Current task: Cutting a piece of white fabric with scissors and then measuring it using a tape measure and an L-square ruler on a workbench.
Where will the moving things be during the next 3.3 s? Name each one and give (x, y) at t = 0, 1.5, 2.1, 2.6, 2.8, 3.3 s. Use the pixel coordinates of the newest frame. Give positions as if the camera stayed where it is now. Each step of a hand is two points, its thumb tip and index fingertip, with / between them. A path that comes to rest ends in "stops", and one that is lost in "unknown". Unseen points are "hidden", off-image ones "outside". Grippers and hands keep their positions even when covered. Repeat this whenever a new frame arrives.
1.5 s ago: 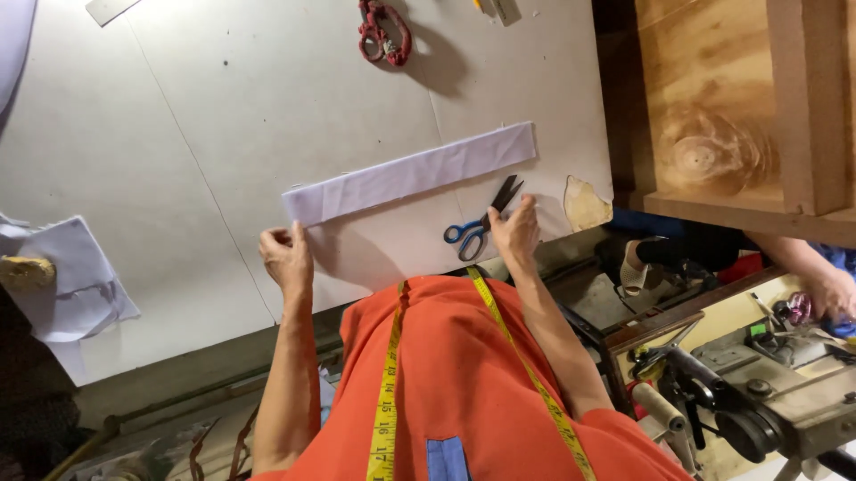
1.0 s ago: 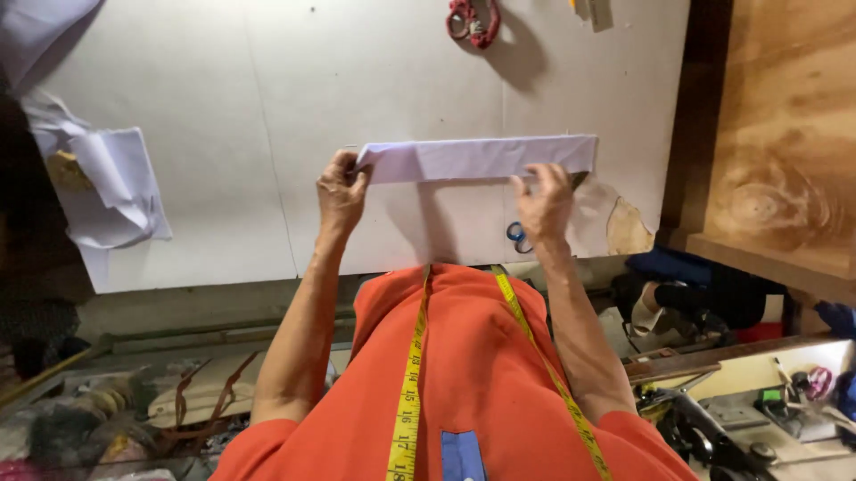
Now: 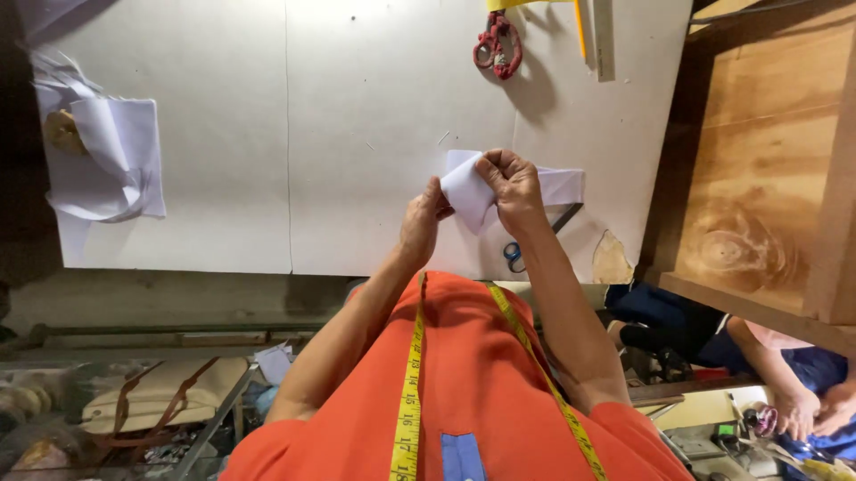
long white fabric band: (475, 187) (494, 178) (496, 175) (506, 171) (490, 182) (468, 178)
left hand: (437, 183)/(457, 189) (478, 181)/(480, 180) (477, 178)/(481, 175) (492, 178)/(494, 161) (495, 196)/(474, 115) (410, 174)/(420, 144)
right hand: (480, 159)/(481, 163) (493, 187)/(499, 182) (497, 182)/(499, 180) (486, 196)/(494, 145) (490, 177)/(472, 162) (541, 203)/(520, 198)

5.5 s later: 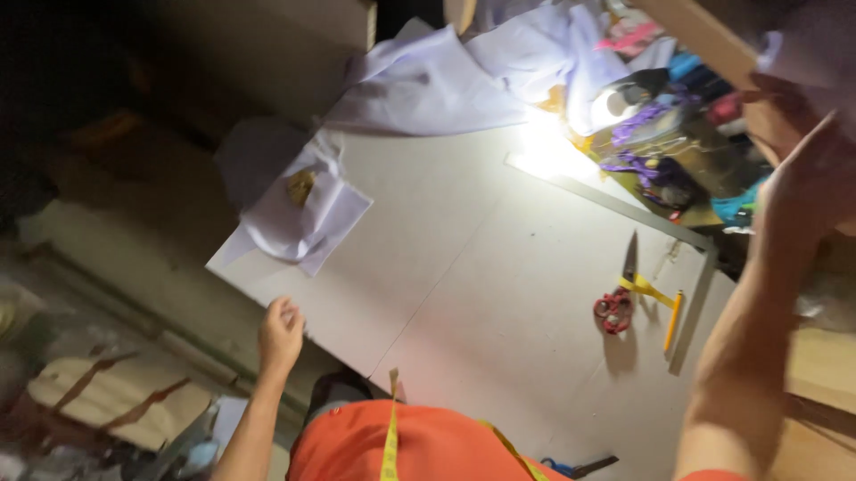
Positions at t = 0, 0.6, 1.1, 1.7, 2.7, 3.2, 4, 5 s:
large irregular white fabric piece: (305, 220) (305, 220) (305, 220) (305, 220) (304, 210) (295, 225) (352, 212) (488, 334)
round tan stone weight: (300, 187) (300, 187) (298, 186) (387, 182) (516, 220) stops
left hand: (297, 315)/(290, 300) (307, 324)/(303, 308) (299, 271)/(281, 239) (309, 277)/(298, 243) (312, 270)/(312, 256) (331, 285)/(339, 277) (283, 272)/(319, 280) (365, 286)/(367, 286)

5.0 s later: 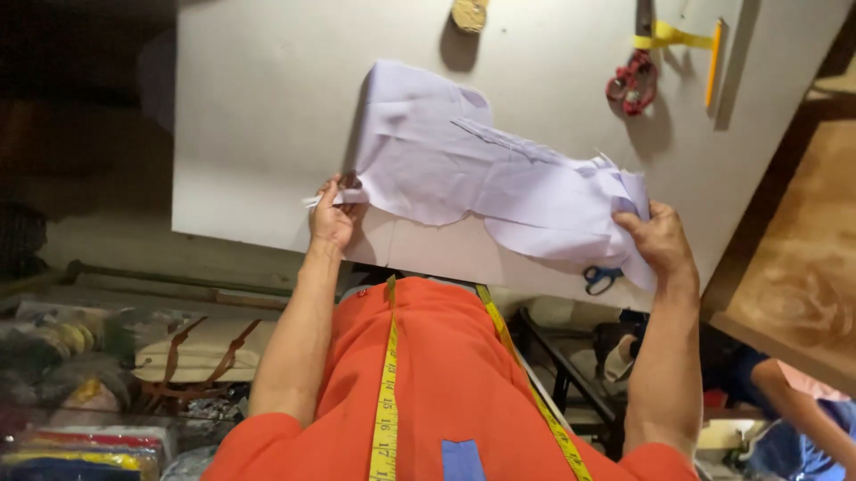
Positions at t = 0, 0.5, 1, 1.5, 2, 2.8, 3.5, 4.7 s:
large irregular white fabric piece: (481, 174) (521, 181) (492, 185) (495, 191) (485, 185) (480, 188) (483, 189) (488, 189)
thin white fabric scrap: (535, 150) (571, 153) (563, 160) (583, 163) (617, 174) stops
left hand: (332, 179)/(335, 178) (398, 147)/(375, 133) (365, 160)/(354, 158) (354, 165)/(348, 162) (341, 154)/(333, 159) (318, 148)/(317, 150) (324, 149)/(315, 146) (328, 155)/(314, 142)
right hand: (614, 216)/(624, 218) (636, 225)/(649, 216) (592, 191)/(605, 181) (530, 159)/(534, 162) (635, 206)/(645, 208) (562, 215)/(566, 227) (618, 218)/(616, 232) (611, 232)/(629, 236)

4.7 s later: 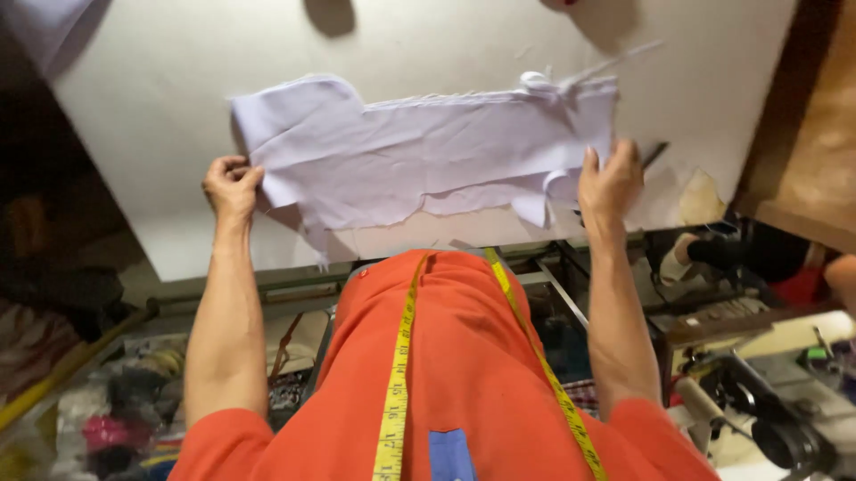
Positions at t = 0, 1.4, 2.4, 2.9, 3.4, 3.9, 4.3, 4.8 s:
large irregular white fabric piece: (421, 154) (407, 166) stops
yellow tape measure: (397, 387) (582, 183) (679, 194) outside (732, 396) (495, 219) (475, 195) (481, 173)
left hand: (260, 165)/(241, 157) (487, 187)/(490, 191) (437, 266)/(449, 259) (638, 210)/(634, 185) (733, 163)/(696, 110) (404, 215)/(398, 219) (343, 205)/(347, 211) (274, 182)/(265, 186)
right hand: (579, 158)/(602, 158) (668, 188)/(658, 183) (751, 219)/(743, 196) unknown

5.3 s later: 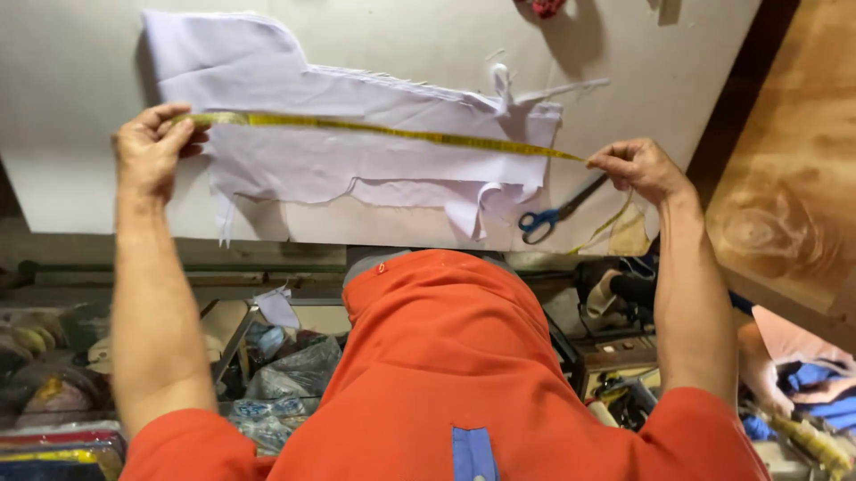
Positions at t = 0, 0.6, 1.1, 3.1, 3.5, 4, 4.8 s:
yellow tape measure: (395, 132) (379, 128) (374, 129) (633, 297) (562, 251) stops
metal L-square ruler: (669, 12) (669, 12) (669, 12) (669, 12) outside outside (734, 55)
red-handled shears: (542, 7) (542, 7) (542, 7) (542, 7) (542, 7) (542, 7) (557, 46)
left hand: (193, 121)/(189, 108) (164, 120)/(172, 117) (183, 119)/(184, 98) (225, 329)/(207, 262) (339, 257)/(321, 227) (372, 244)/(355, 217) (383, 198)/(379, 173)
right hand: (592, 161)/(590, 166) (577, 148)/(587, 150) (565, 147)/(576, 149) outside outside (647, 3)/outside (691, 69)/(678, 91)

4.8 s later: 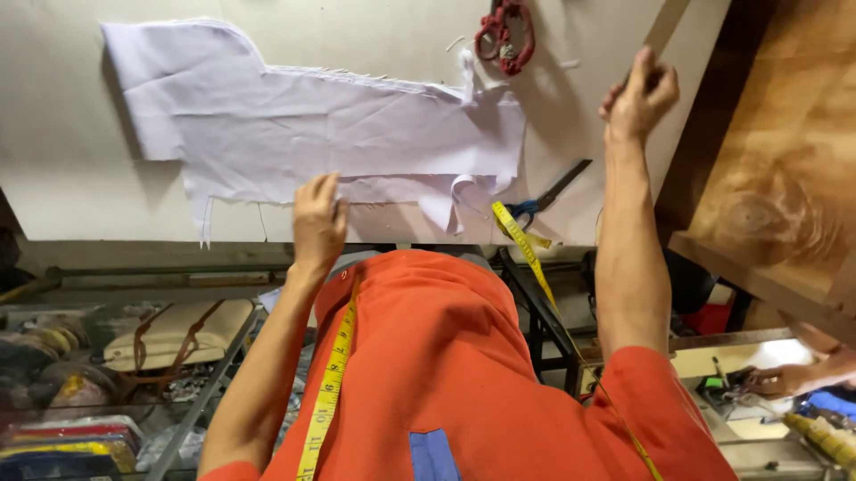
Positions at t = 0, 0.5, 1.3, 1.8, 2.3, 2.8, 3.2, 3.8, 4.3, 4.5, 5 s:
metal L-square ruler: (665, 29) (653, 16) stops
thin white fabric scrap: (468, 77) (468, 77) (468, 77) (468, 77) (468, 77) (468, 77) (511, 52) (527, 83) (513, 77) (513, 76) (505, 88)
left hand: (343, 196)/(336, 172) (417, 162)/(422, 132) (456, 129)/(479, 94) (437, 109)/(444, 96) (453, 113)/(450, 106) (454, 103)/(467, 100) (458, 100)/(455, 97) (451, 77)/(449, 79) (457, 47)/(466, 45) (457, 54)/(468, 37) (365, 129)/(351, 90)
right hand: (649, 47)/(640, 70) (560, 44)/(611, 23) (492, 141)/(502, 111) (510, 121)/(522, 104) (514, 115)/(523, 107) (521, 131)/(522, 132) (522, 117)/(527, 114) (527, 114)/(528, 112) (529, 99)/(531, 103) (523, 105)/(531, 114) (511, 146)/(518, 147)

